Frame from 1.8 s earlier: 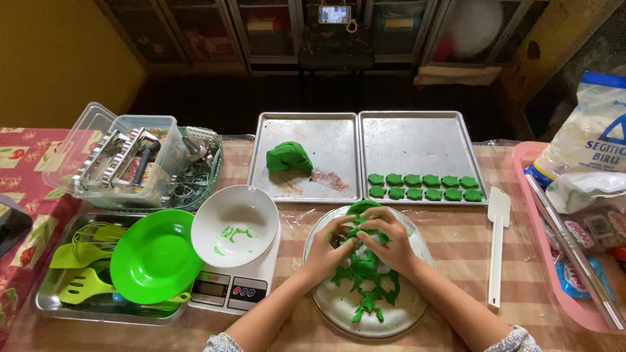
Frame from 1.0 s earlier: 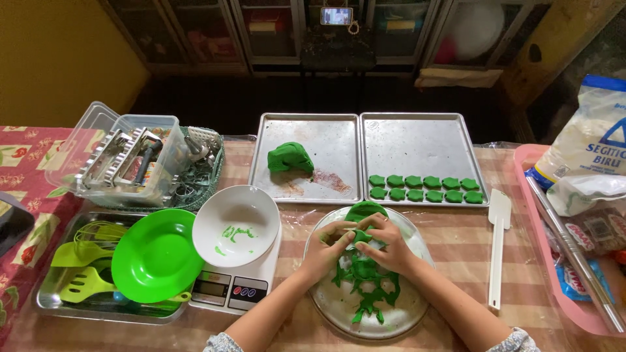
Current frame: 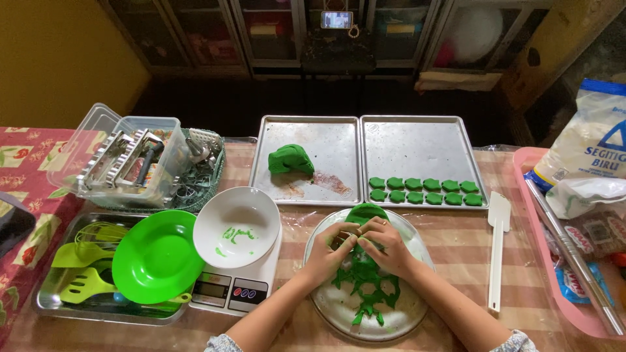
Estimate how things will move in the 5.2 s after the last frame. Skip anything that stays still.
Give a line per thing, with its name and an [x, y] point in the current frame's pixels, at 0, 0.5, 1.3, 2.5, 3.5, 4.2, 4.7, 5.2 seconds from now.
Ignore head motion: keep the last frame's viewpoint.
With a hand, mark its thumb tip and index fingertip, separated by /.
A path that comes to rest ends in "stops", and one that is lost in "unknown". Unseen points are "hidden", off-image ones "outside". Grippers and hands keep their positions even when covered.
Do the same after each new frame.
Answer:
small metal cookie cutter: [352, 236] [356, 238] [356, 240] [360, 246] stops
green flower-shaped dough cookie: [359, 238] [360, 238] [359, 243] [360, 248] stops
left hand: [356, 237]/[360, 225] [364, 249]/[355, 218] [364, 251]/[360, 224] [364, 252]/[351, 259] [367, 255]/[361, 263] [366, 254]/[364, 262] [367, 254]/[364, 263] [364, 250]/[358, 258]
right hand: [359, 236]/[361, 245] [366, 232]/[365, 240] [363, 247]/[362, 246] stops

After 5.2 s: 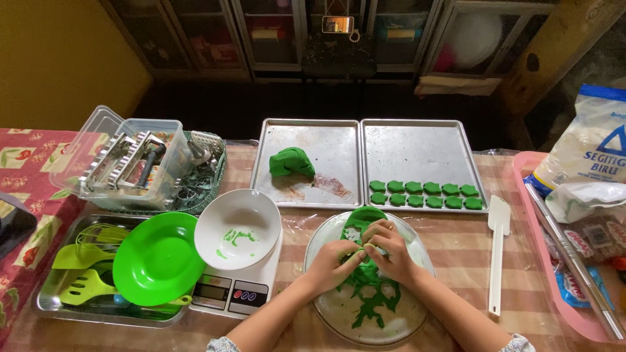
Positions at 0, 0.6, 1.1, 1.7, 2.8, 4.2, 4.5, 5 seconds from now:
small metal cookie cutter: [363, 248] [363, 246] [362, 247] [360, 246] [358, 236] stops
green flower-shaped dough cookie: [364, 251] [364, 247] [362, 250] [361, 248] [359, 239] stops
left hand: [365, 253]/[359, 260] [364, 252]/[360, 260] [368, 257]/[359, 258] [365, 254]/[363, 249] [357, 240]/[358, 231] [352, 232]/[348, 222] stops
right hand: [367, 246]/[368, 253] [370, 239]/[370, 246] [369, 238]/[367, 246] [367, 240]/[369, 246] [361, 233]/[365, 243] stops

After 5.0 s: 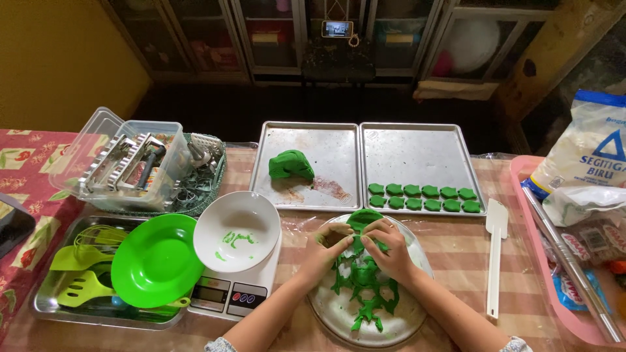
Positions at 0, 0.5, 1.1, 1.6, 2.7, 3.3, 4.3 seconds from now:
left hand: [353, 239]/[348, 225] [356, 242]/[351, 228] [358, 247]/[351, 228] [358, 245]/[353, 227] [359, 247]/[357, 234] [358, 242]/[358, 234] [352, 234]/[354, 229]

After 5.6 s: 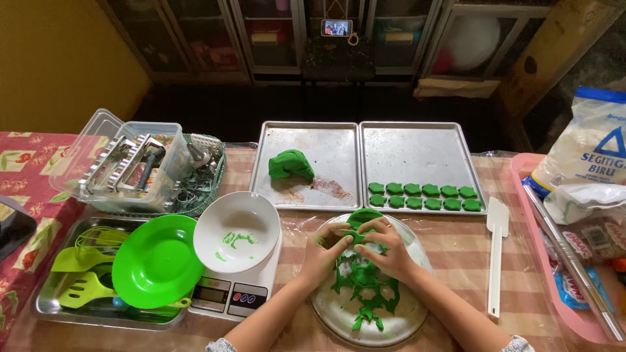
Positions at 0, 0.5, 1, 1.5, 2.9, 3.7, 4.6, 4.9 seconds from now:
left hand: [353, 237]/[348, 223] [352, 236]/[347, 222] [361, 244]/[359, 234] [356, 239]/[356, 230] [355, 242]/[356, 235] [352, 237]/[353, 229] [355, 242]/[348, 227] [355, 242]/[349, 226]

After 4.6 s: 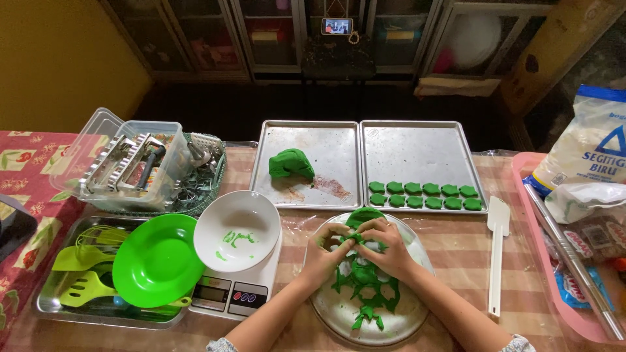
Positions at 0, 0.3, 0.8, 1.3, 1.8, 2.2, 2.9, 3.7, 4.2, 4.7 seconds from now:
green flower-shaped dough cookie: [356, 238] [353, 233] [356, 235] [355, 239] [356, 238] [356, 237] [358, 239] [357, 235] [364, 226] [376, 172]
left hand: [355, 241]/[348, 226] [355, 241]/[349, 225] [352, 240]/[348, 222] [340, 230]/[347, 218] [339, 229]/[349, 218] [340, 229]/[348, 216] [341, 231]/[351, 218] [342, 231]/[351, 216] [338, 230]/[346, 220] [340, 236]/[347, 232]
right hand: [354, 245]/[358, 242] [359, 237]/[360, 235] [355, 247]/[357, 226] [351, 247]/[353, 229] [353, 246]/[356, 229] [352, 246]/[354, 227] [350, 248]/[353, 229] [357, 238]/[356, 232] [366, 225]/[368, 219] [380, 169]/[381, 168]

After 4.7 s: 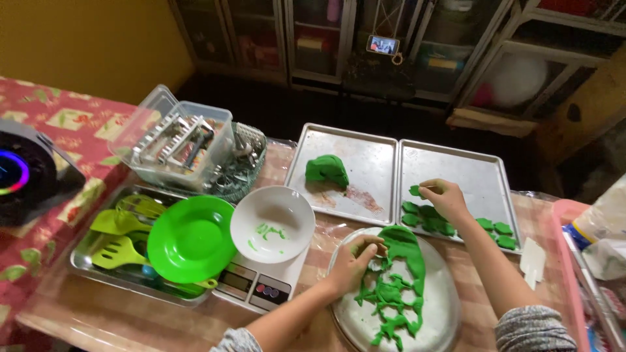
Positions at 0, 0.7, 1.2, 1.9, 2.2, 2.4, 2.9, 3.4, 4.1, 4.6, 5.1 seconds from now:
small metal cookie cutter: [379, 249] [382, 251] [383, 252] [384, 252] [383, 253] [385, 246] [387, 248] [391, 247] [425, 232] stops
left hand: [376, 247]/[383, 245] [379, 247]/[387, 246] [379, 248]/[388, 247] [381, 249]/[389, 248] [381, 249]/[388, 247] [380, 240]/[388, 231] [382, 245]/[388, 235] [386, 254]/[392, 240] [399, 270]/[398, 245] [408, 280]/[409, 253] [410, 279]/[399, 243]
right hand: [420, 189]/[419, 187] [416, 193]/[413, 192] [416, 193]/[414, 190] [418, 192]/[415, 189] [425, 189]/[423, 182] [410, 219]/[412, 211] [383, 278]/[386, 247] [401, 261]/[404, 241] [419, 237]/[424, 220] stops

